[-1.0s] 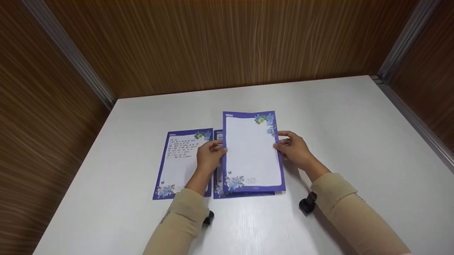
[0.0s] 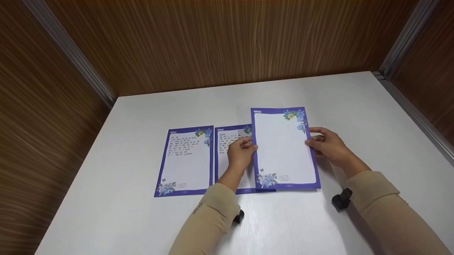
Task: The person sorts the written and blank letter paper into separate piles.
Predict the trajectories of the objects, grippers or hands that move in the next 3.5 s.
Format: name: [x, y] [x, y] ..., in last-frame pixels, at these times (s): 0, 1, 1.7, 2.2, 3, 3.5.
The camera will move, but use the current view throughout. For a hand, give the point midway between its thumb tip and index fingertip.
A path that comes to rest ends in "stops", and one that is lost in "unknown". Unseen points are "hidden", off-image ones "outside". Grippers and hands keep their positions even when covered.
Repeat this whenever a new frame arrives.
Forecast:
blank letter paper with purple floral border: [283, 148] [301, 151] [305, 155] stops
left hand: [259, 141] [277, 144] [277, 147] [273, 145] [248, 140] [229, 138]
right hand: [310, 134] [327, 137] [332, 139] [333, 135] [311, 128] [291, 125]

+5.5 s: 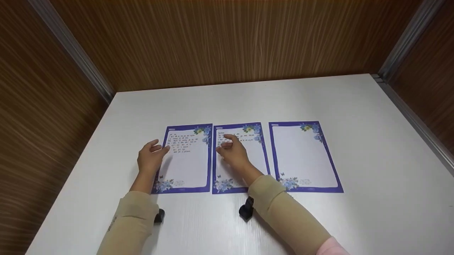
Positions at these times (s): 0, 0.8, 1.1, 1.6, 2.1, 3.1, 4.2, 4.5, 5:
written letter paper with purple floral border: [186, 158] [186, 158] [186, 158] [185, 158] [184, 158] [201, 155] [227, 150] [232, 152] [237, 154]
left hand: [166, 142] [162, 146] [162, 147] [163, 147] [161, 146] [179, 146] [206, 142] [210, 143] [215, 144]
right hand: [224, 140] [216, 145] [216, 144] [214, 144] [213, 143] [229, 140] [256, 137] [261, 138] [265, 140]

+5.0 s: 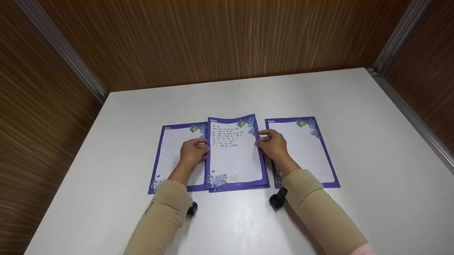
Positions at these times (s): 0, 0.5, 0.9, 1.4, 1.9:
left hand: [212, 143] [214, 144] [215, 144] [211, 143] [202, 138]

